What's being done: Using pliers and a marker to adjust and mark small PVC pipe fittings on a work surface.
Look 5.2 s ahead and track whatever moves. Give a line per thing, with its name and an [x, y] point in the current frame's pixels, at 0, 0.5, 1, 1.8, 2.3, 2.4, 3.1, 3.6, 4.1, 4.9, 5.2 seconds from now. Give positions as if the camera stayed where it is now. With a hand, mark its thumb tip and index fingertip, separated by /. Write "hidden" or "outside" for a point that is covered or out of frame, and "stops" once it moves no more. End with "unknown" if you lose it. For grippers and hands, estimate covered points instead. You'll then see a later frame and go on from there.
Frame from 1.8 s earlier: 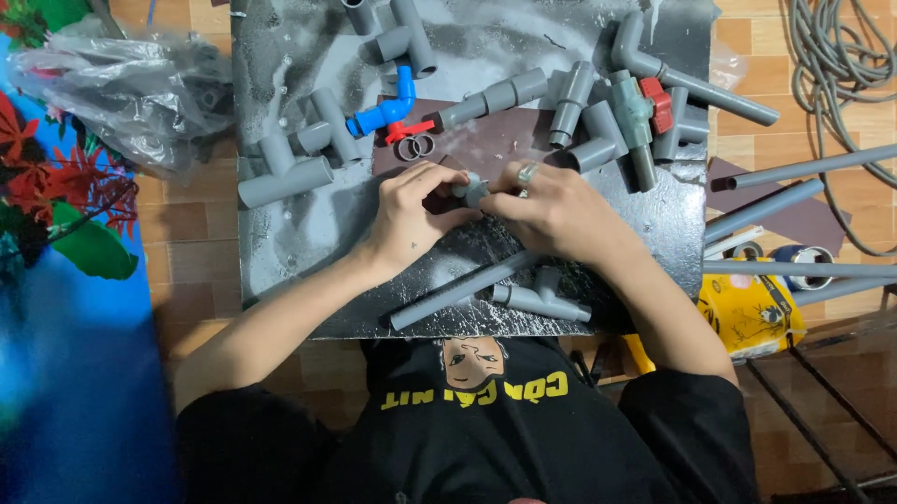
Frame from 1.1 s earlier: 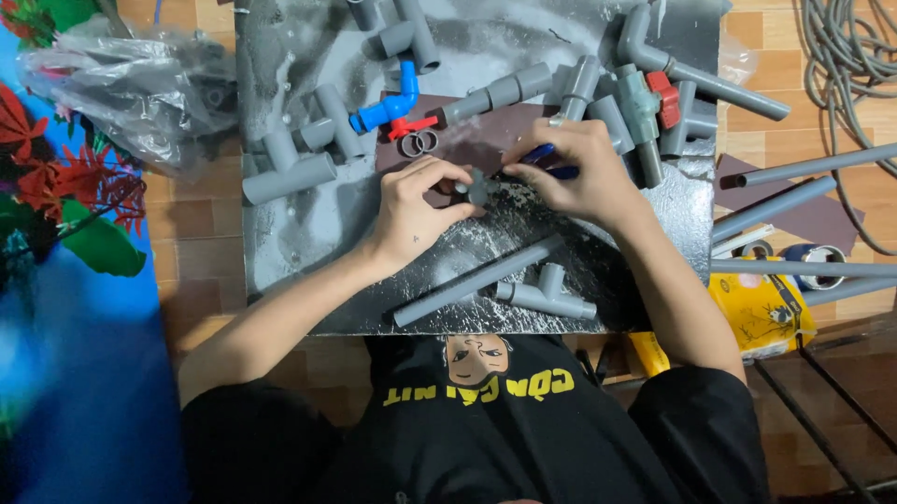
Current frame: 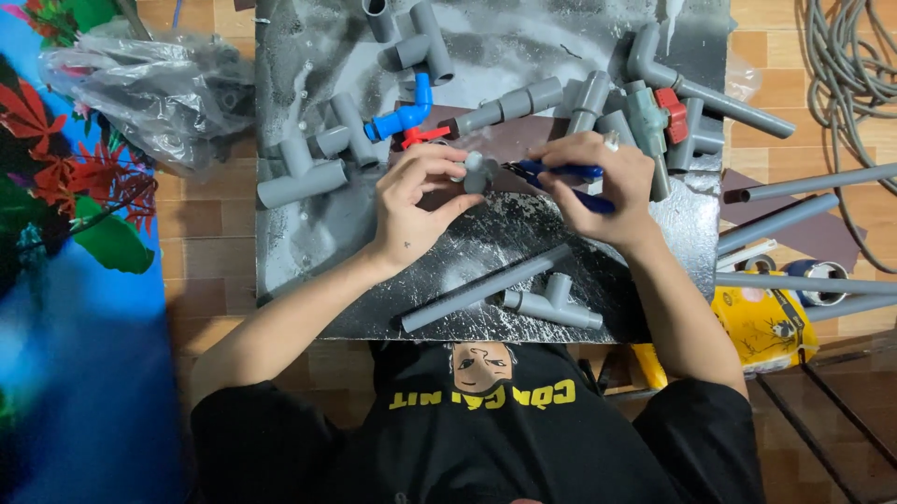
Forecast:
blue-handled cutting pliers: [558, 179] [548, 187] [534, 204] [542, 195] [552, 170] [545, 183] [504, 213] [492, 218] [478, 209] [480, 209] [505, 205]
small grey clover-shaped PVC piece: [475, 172] [475, 177] [476, 177] [481, 178] [469, 172] [466, 174] [459, 170] [459, 172] [454, 170] [457, 177] [461, 177]
left hand: [479, 186]/[463, 170] [479, 192]/[463, 183] [480, 190]/[474, 187] [477, 191]/[469, 200] [475, 183]/[456, 174] [478, 183]/[456, 169] [470, 184]/[456, 144] [468, 187]/[457, 144] [465, 179]/[461, 152] [460, 182]/[465, 158] [458, 181]/[471, 161]
right hand: [538, 174]/[544, 163] [532, 186]/[554, 167] [519, 196]/[514, 192] [517, 193]/[539, 187] [538, 161]/[563, 150] [528, 181]/[544, 173] [523, 195]/[497, 199] [507, 203]/[493, 204] [485, 198]/[485, 196] [492, 198]/[480, 192] [507, 189]/[497, 187]

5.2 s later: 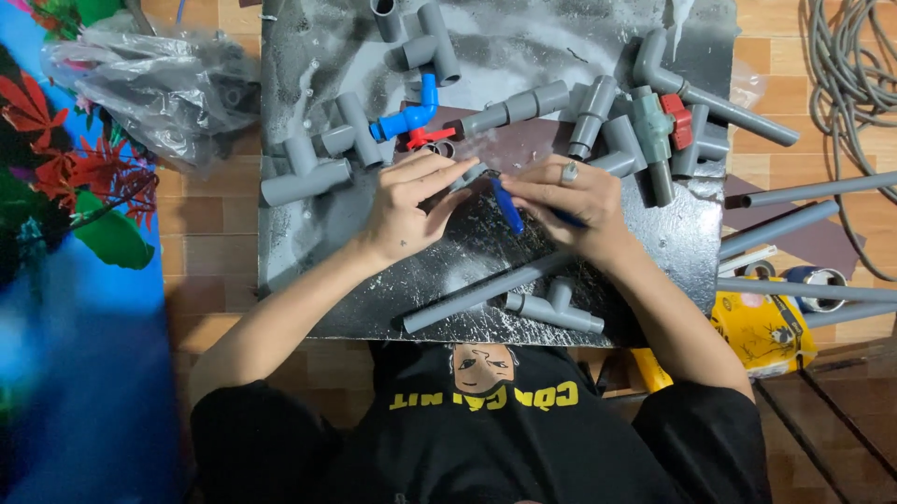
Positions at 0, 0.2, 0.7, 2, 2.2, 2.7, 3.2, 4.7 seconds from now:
blue-handled cutting pliers: [513, 204] [535, 195] [513, 209] [482, 235] [493, 233] [529, 208] [541, 189] [544, 192]
left hand: [467, 179]/[480, 159] [470, 178]/[484, 157] [473, 180]/[476, 152] [463, 193]/[474, 174] [463, 197]/[477, 178] [462, 193]/[478, 180] [463, 197]/[479, 182] [474, 193]/[476, 162]
right hand: [516, 189]/[506, 186] [526, 185]/[518, 178] [525, 194]/[506, 183] [498, 213]/[483, 216] [498, 217]/[490, 217] [516, 204]/[509, 198] [523, 190]/[518, 189] [513, 208]/[560, 161]

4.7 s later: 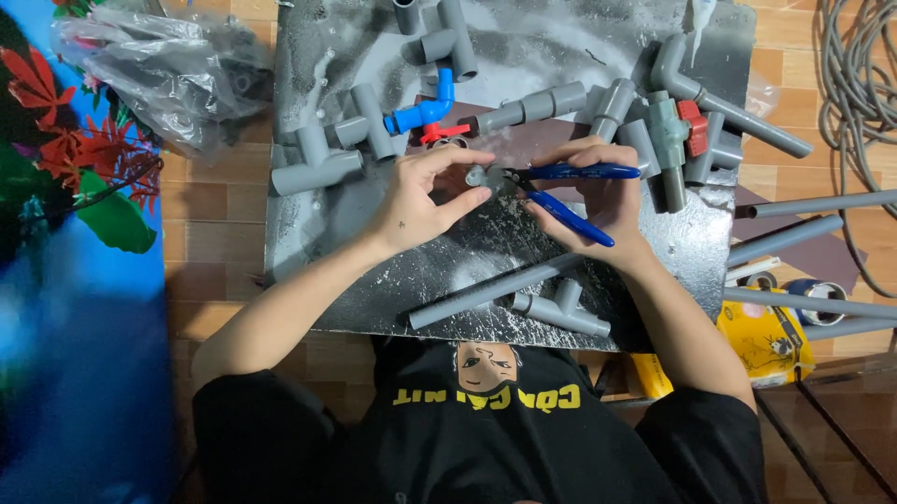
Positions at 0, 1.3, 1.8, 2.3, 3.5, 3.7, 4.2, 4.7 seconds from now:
blue-handled cutting pliers: [561, 190] [587, 197] [567, 208] [584, 182] [611, 175] [592, 208] [581, 178] [607, 168]
small grey clover-shaped PVC piece: [486, 179] [527, 204] [515, 204] [528, 208] [522, 204] stops
left hand: [488, 189]/[492, 158] [516, 218]/[528, 166] [518, 219]/[521, 166] [519, 219]/[532, 164] [510, 215]/[525, 167] stops
right hand: [529, 206]/[580, 159] [599, 173]/[569, 213] [553, 189]/[541, 221] [607, 158]/[570, 197] [656, 144]/[599, 186] [617, 201]/[568, 227] [602, 150]/[563, 193] [647, 135]/[594, 174]

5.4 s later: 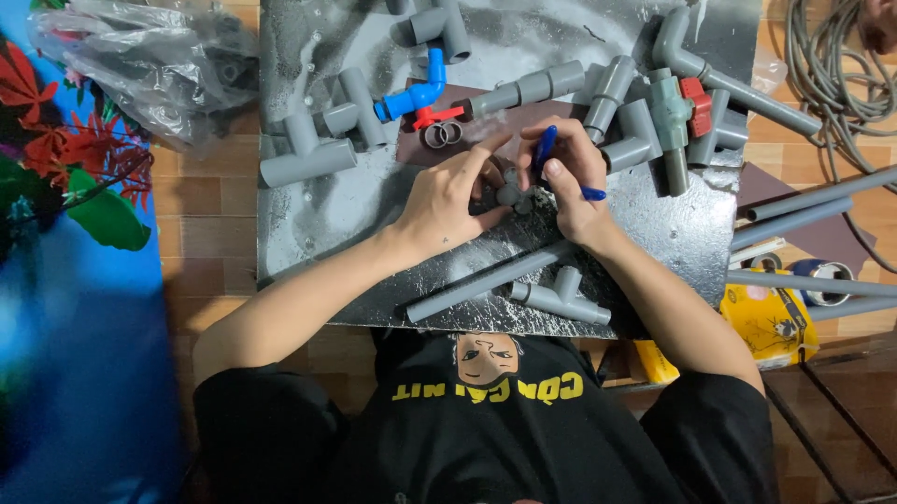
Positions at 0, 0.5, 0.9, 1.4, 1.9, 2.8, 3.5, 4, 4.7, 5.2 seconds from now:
blue-handled cutting pliers: [555, 168] [550, 177] [552, 178] [551, 180] [554, 184] [540, 164] [584, 169] [615, 174] [603, 185] [578, 209]
small grey clover-shaped PVC piece: [513, 192] [514, 192] [514, 192] [513, 192] [514, 192] [512, 192] [523, 200] [534, 214] [508, 183] [508, 182]
left hand: [502, 208]/[507, 134] [504, 210]/[506, 133] [501, 210]/[505, 132] [504, 210]/[506, 133] [500, 211]/[506, 136] [499, 211]/[503, 131] [505, 211]/[513, 151] [513, 219]/[526, 209] [508, 199]/[501, 157] [509, 196]/[500, 160]
right hand: [550, 164]/[525, 131] [541, 174]/[519, 143] [542, 178]/[524, 148] [540, 181]/[522, 150] [543, 185]/[521, 164] [528, 148]/[508, 163] [608, 147]/[551, 179] [668, 139]/[604, 177] [609, 171]/[610, 152] [567, 193]/[563, 173]

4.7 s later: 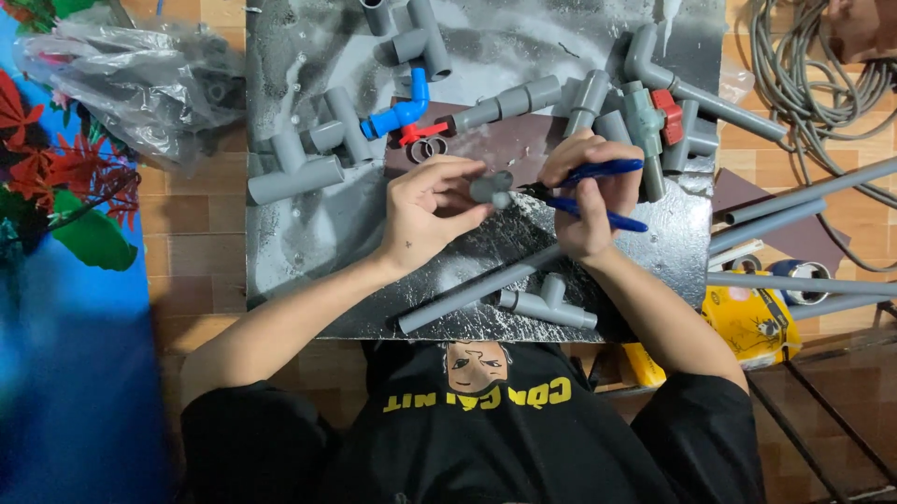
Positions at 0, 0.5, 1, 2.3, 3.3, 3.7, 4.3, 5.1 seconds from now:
blue-handled cutting pliers: [582, 189] [559, 212] [538, 206] [532, 178] [556, 165] [581, 157] [579, 160] [557, 170]
small grey clover-shaped PVC piece: [492, 189] [492, 188] [496, 194] [494, 199] [500, 201] [506, 202] [481, 199] [475, 193]
left hand: [492, 205]/[484, 164] [493, 202]/[482, 167] [495, 204]/[490, 183] [489, 219]/[493, 182] [495, 219]/[494, 187] [505, 222]/[503, 189] [491, 218]/[488, 175] [495, 206]/[477, 162]
right hand: [587, 176]/[587, 157] [547, 197]/[543, 178] [518, 189]/[506, 170] [509, 159]/[496, 152] [555, 136]/[534, 149] [607, 114]/[577, 128] [568, 148]/[584, 110] [524, 165]/[570, 128]

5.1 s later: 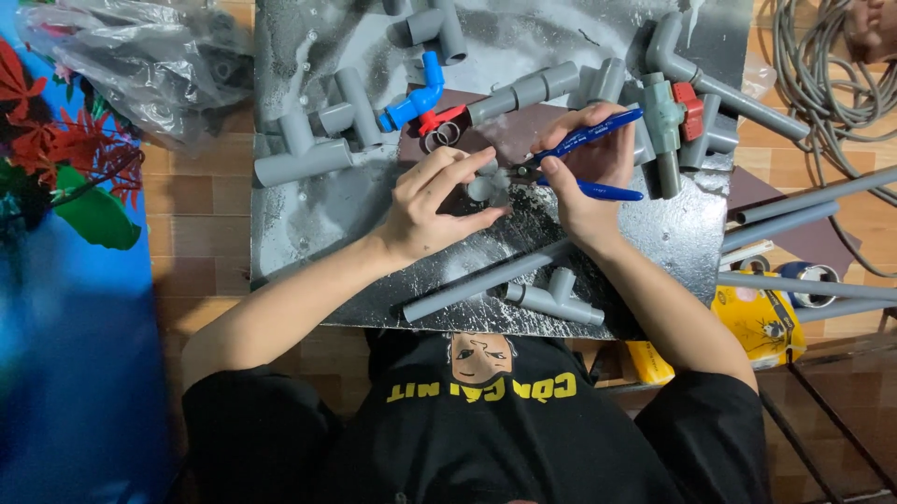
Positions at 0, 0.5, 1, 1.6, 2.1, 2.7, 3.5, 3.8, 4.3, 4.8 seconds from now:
blue-handled cutting pliers: [575, 162] [578, 166] [586, 166] [598, 156] [577, 160] [592, 147] [567, 147] [581, 144] [574, 173] [580, 155]
left hand: [507, 198]/[492, 151] [506, 202]/[492, 154] [512, 209]/[494, 158] [511, 204]/[499, 157] [504, 183]/[504, 183] [496, 174]/[491, 181] [479, 174]/[482, 162] [485, 168]/[488, 165] [513, 195]/[506, 190] [499, 176]/[489, 182]
right hand: [540, 155]/[590, 119] [538, 158]/[588, 140] [542, 159]/[594, 142] [575, 138]/[609, 130] [549, 147]/[576, 138] [562, 124]/[586, 118] [529, 144]/[548, 114] [540, 131]/[570, 120] [533, 172]/[565, 157] [550, 158]/[568, 113]

